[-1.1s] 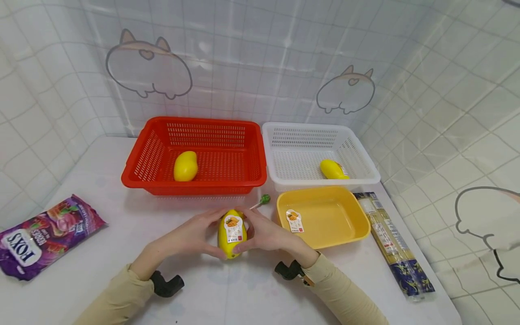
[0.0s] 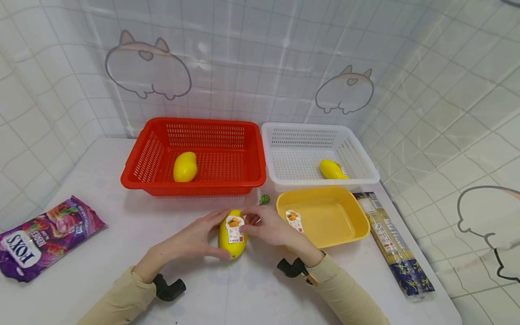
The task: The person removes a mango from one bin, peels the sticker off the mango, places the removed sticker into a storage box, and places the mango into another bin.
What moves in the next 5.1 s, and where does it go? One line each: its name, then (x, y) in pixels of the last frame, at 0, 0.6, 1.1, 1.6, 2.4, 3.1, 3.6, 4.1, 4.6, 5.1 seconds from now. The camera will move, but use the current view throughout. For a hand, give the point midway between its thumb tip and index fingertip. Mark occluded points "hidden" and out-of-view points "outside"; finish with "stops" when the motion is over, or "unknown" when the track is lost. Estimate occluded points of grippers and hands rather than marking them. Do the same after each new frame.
white fruit label sticker: (236, 229) (236, 230) (236, 230) (236, 230) (236, 230) (236, 230) (235, 231) (236, 232) (242, 222) (246, 222)
right hand: (233, 224) (232, 222) (231, 222) (231, 222) (231, 221) (230, 222) (229, 224) (229, 225) (237, 215) (240, 215)

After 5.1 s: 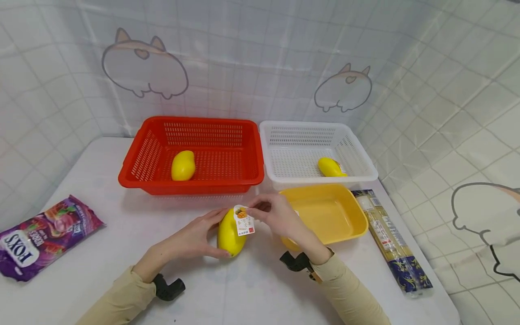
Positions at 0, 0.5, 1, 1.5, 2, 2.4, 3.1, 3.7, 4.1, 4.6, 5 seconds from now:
white fruit label sticker: (244, 220) (253, 214) (262, 206) (272, 205) (287, 208) (297, 211) (309, 217) stops
right hand: (238, 213) (248, 206) (259, 199) (269, 197) (284, 201) (295, 206) (308, 212) stops

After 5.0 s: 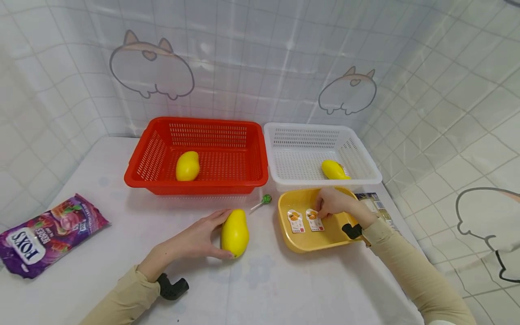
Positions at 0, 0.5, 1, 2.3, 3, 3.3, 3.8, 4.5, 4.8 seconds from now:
right hand: (311, 217) (312, 217) (312, 217) (315, 208) (290, 207) (276, 208) (260, 213) (240, 221) (235, 225)

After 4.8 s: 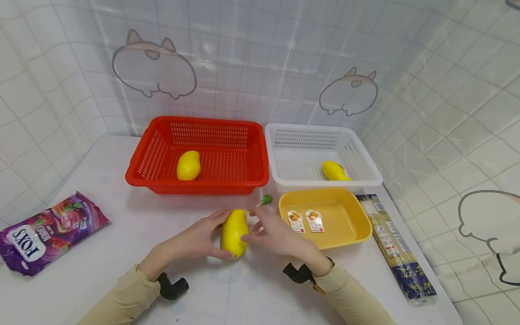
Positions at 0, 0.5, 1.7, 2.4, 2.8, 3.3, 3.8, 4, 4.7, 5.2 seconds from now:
left hand: (227, 234) (228, 233) (224, 233) (199, 206) (172, 181) (137, 164) (132, 166) stops

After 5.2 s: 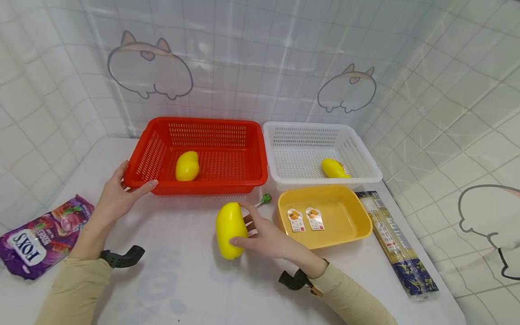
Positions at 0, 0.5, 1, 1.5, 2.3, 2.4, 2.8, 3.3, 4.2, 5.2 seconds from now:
yellow mango: (232, 231) (230, 226) (226, 215) (220, 203) (216, 185) (216, 182) (213, 170) (208, 159) (208, 151) (209, 148)
right hand: (224, 223) (223, 217) (219, 206) (214, 194) (210, 174) (210, 172) (204, 160) (198, 148) (198, 140) (200, 137)

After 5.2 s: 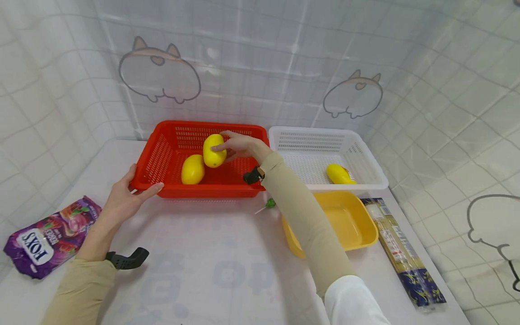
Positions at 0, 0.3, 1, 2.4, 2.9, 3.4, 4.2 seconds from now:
yellow mango: (214, 151) (216, 155) (219, 165) stops
right hand: (206, 141) (209, 147) (210, 157) (211, 161) (211, 161) (211, 160) (216, 147)

